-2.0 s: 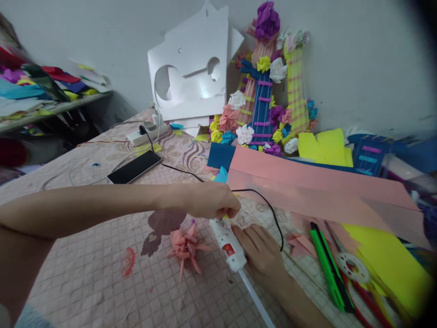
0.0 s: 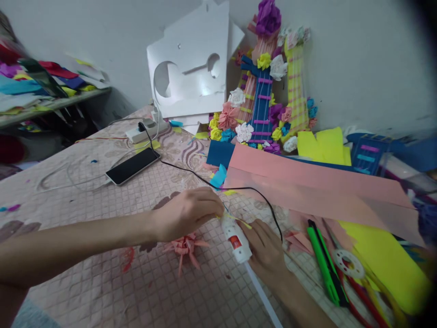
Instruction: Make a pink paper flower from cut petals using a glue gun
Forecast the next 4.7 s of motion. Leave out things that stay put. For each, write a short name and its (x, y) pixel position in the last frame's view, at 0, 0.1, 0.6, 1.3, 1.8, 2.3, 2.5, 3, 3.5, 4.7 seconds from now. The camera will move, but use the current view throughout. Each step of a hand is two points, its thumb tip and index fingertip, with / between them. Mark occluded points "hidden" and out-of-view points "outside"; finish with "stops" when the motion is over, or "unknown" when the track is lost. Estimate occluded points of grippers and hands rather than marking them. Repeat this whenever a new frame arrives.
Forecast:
white hot glue gun: (235, 239) (235, 239) (241, 228) (252, 212) (254, 212) (255, 213) (256, 213) (258, 212) (251, 216) (228, 208)
small yellow paper strip: (221, 218) (209, 200) (176, 149) (215, 185) (214, 194) (222, 206) (220, 214) (216, 207) (177, 128) hidden
left hand: (218, 215)/(225, 223) (214, 207)/(224, 214) (182, 152)/(182, 149) (215, 189)/(219, 190) (213, 194)/(220, 195) (221, 204)/(226, 206) (217, 208)/(222, 213) (211, 204)/(218, 206) (179, 133)/(179, 131) (178, 156)/(181, 152)
right hand: (242, 240)/(235, 223) (241, 240)/(236, 222) (242, 234)/(238, 224) (243, 220)/(244, 230) (245, 222)/(246, 231) (247, 222)/(249, 236) (247, 222)/(245, 230) (247, 221)/(246, 228) (240, 227)/(241, 233) (227, 219)/(227, 213)

